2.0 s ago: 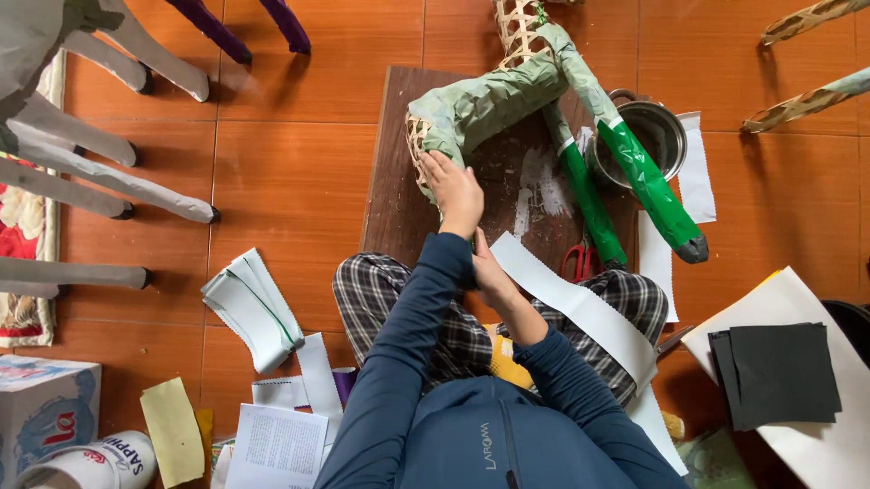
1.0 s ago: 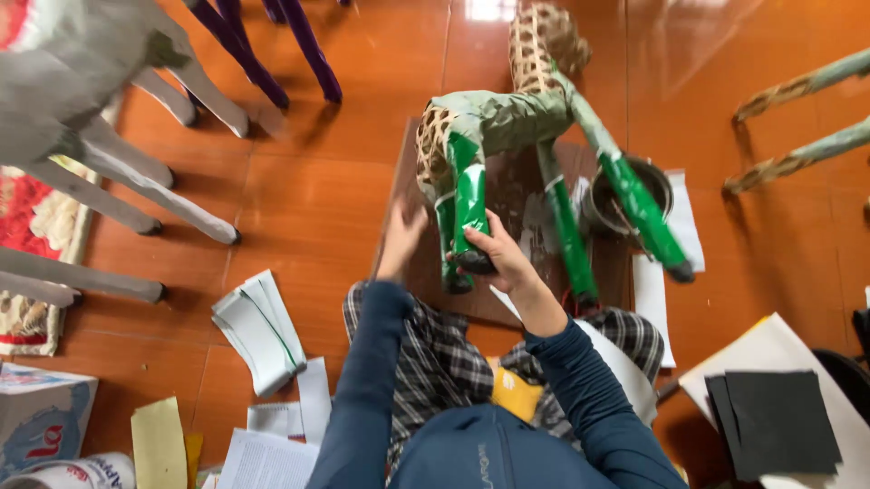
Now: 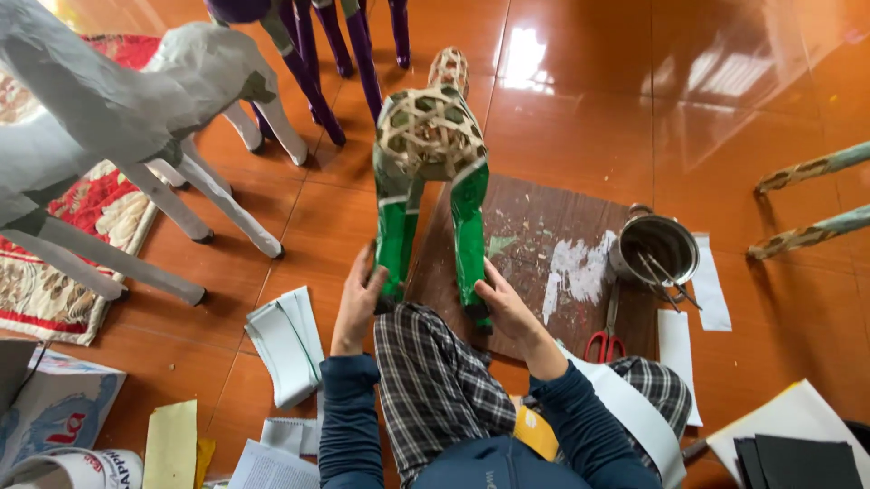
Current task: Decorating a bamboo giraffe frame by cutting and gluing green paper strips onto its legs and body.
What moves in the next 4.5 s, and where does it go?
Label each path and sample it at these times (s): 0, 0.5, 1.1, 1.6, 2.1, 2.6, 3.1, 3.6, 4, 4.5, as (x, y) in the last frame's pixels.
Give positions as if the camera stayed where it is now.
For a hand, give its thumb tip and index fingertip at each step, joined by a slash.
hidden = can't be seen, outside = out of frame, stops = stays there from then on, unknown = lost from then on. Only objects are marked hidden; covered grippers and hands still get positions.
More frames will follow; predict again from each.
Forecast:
green paper strip with white backing: (618, 405) (569, 352) (525, 355) (558, 310) (597, 290) (546, 346) (527, 353) (559, 347) (521, 378) (525, 344)
green paper strip with white backing: hidden hidden hidden hidden hidden hidden hidden (519, 357) (537, 344) (540, 304)
left hand: (388, 269)/(373, 241) (425, 326)/(424, 325) (512, 365)/(514, 355) (531, 320)/(537, 316) (547, 309)/(554, 307) (539, 346)/(558, 318) (534, 342)/(542, 337) (523, 326)/(530, 335) (542, 362)/(546, 361) (541, 346)/(538, 309)
right hand: (476, 282)/(476, 250) (574, 372)/(589, 353) (536, 375)/(533, 350) (609, 267)/(613, 240) (628, 247)/(630, 216) (552, 334)/(546, 317) (533, 326)/(539, 343) (532, 349)/(536, 342) (441, 475)/(465, 452) (532, 338)/(537, 327)

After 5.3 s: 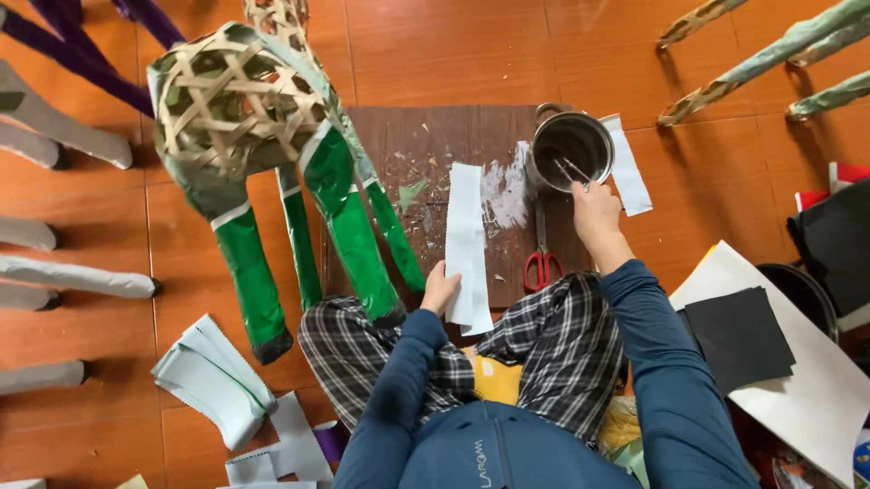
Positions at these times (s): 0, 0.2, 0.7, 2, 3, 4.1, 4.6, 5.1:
green paper strip with white backing: (466, 247) (470, 247) (465, 247) (466, 239) (468, 242) (468, 276) (336, 377) (310, 353)
green paper strip with white backing: (476, 326) (477, 327) (481, 328) (413, 429) stops
thin glue brush: (568, 174) (571, 169) (545, 217) (477, 319) (479, 219) (550, 233) stops
left hand: (463, 275)/(456, 260) (469, 293)/(450, 271) (462, 284)/(455, 277) (447, 264)/(448, 266) (455, 292)/(449, 291) (462, 286)/(466, 274) (277, 372)/(273, 355) (258, 362)/(262, 343)
right hand: (580, 198)/(578, 191) (591, 210)/(584, 192) (553, 224)/(539, 222) (516, 361)/(500, 341) (493, 255)/(487, 236) (523, 291)/(490, 278) (464, 439)/(461, 435) (324, 350)/(330, 335)

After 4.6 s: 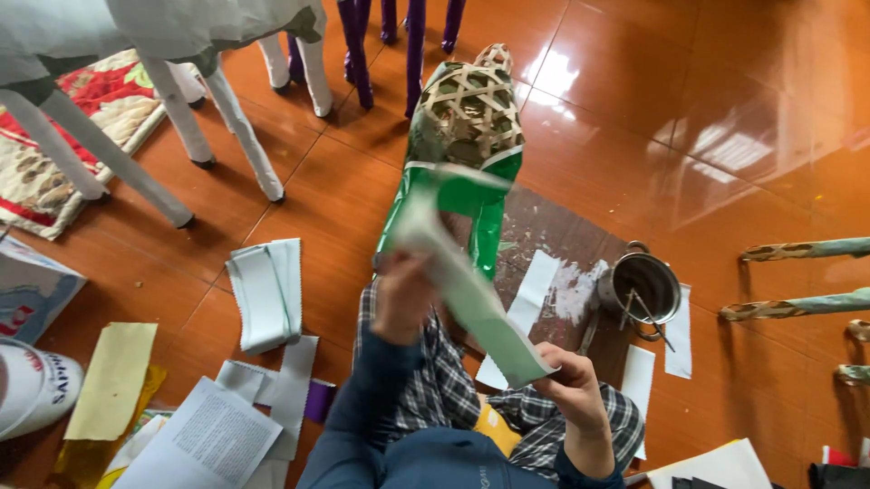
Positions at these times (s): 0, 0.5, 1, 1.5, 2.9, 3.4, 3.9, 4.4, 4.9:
green paper strip with white backing: (462, 285) (445, 265) (479, 164) (492, 162) (444, 137) (443, 143) (443, 136) (440, 151) (463, 132)
left hand: (417, 262)/(419, 251) (388, 258)/(389, 253) (382, 147)/(370, 142) (462, 154)/(461, 154) (424, 147)/(433, 138) (426, 118)/(431, 120) (422, 108)/(428, 105) (437, 100)/(433, 125) (439, 296)/(442, 294)
right hand: (533, 384)/(534, 378) (491, 247)/(491, 246) (551, 147)/(549, 152) (526, 153)/(524, 155) (471, 120)/(476, 149) (466, 155)/(476, 112) (465, 154)/(473, 110) (458, 156)/(469, 115) (561, 296)/(565, 294)

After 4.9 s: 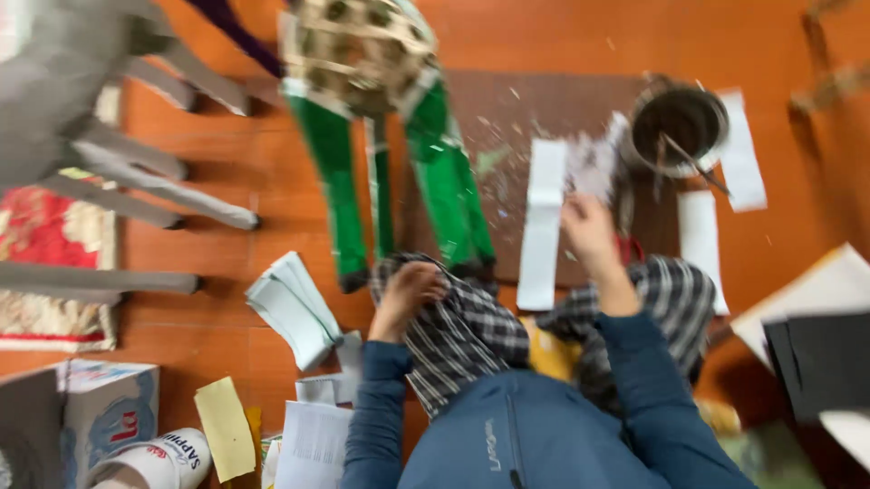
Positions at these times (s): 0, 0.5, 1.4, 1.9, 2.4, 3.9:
green paper strip with white backing: (542, 224) (533, 243) (527, 238) (531, 238) (528, 233) (525, 250)
thin glue brush: (659, 166) (659, 166) (652, 158) (630, 213) (549, 180) (572, 240)
left hand: (431, 273)/(435, 266) (534, 299)/(504, 296) (517, 282)/(513, 278) (519, 278)/(513, 277) (513, 294)/(511, 280) (512, 297)/(517, 296)
right hand: (559, 207)/(563, 200) (542, 262)/(557, 266) (631, 217)/(640, 189) (626, 223)/(615, 213) (564, 219)/(557, 202) (584, 277)/(575, 253)

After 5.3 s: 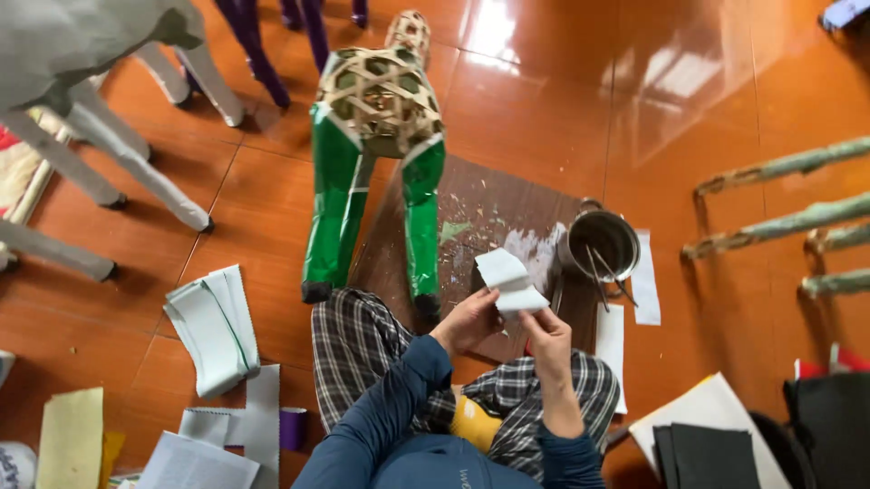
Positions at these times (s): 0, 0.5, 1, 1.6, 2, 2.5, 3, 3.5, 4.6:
bamboo giraffe frame with green legs: (381, 120) (376, 130) (379, 172) (379, 172) (379, 172) (408, 160) (410, 154) (397, 148) (392, 155)
green paper strip with white backing: (511, 283) (518, 278) (456, 262) (459, 241) (403, 222) (416, 223) (401, 225) (397, 206) (431, 208)
left hand: (500, 288)/(504, 285) (418, 266)/(424, 246) (403, 276)/(447, 272) (390, 235)/(398, 231) (431, 237)/(420, 245) (447, 245)/(437, 270) (388, 210)/(407, 205) (411, 212)/(418, 212) (452, 236)/(402, 177)
right hand: (520, 311)/(520, 304) (530, 283)/(531, 269) (468, 267)/(463, 257) (499, 236)/(488, 218) (419, 212)/(426, 217) (420, 212)/(426, 219) (415, 250)/(408, 218) (449, 194)/(435, 186) (456, 184)/(450, 194)

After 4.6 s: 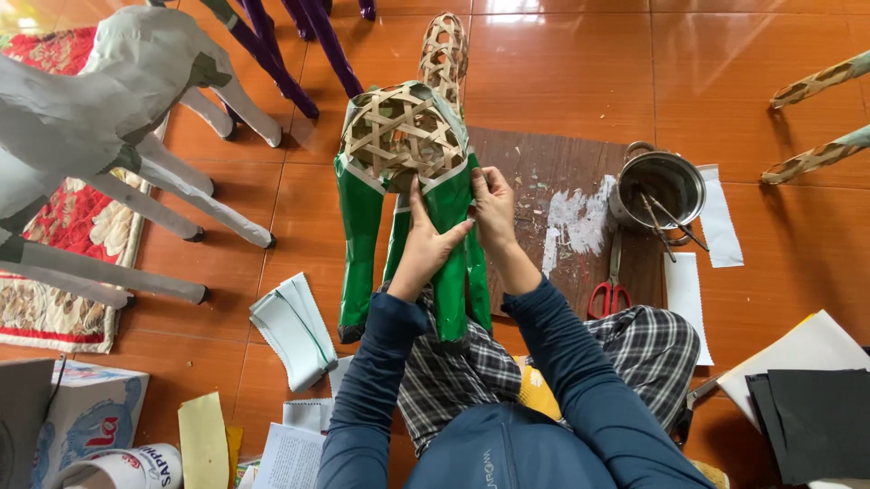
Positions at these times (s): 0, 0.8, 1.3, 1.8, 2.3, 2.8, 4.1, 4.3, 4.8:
bamboo giraffe frame with green legs: (405, 149) (406, 149) (401, 159) (406, 157) (403, 154) (396, 198) stops
green paper strip with white backing: (449, 197) (450, 198) (448, 234) (435, 177) stops
short green paper strip with white backing: (307, 414) (307, 414) (307, 414) (307, 414) (307, 414) (290, 428) (315, 327) (444, 322) (489, 388)
left hand: (475, 221)/(415, 170) (463, 217)/(410, 182) (476, 238)/(430, 195) (371, 293)/(383, 268) (339, 290)/(336, 242) (268, 413)/(265, 406) (363, 346)/(353, 336) (463, 389)/(467, 383) (469, 344)/(492, 320)
right hand: (474, 167)/(469, 178) (484, 174)/(476, 152) (422, 194)/(457, 124) (468, 272)/(482, 217) (451, 303)/(469, 231) (523, 302)/(525, 282) (474, 360)/(467, 336) (464, 395)/(452, 359) (512, 351)/(510, 344)

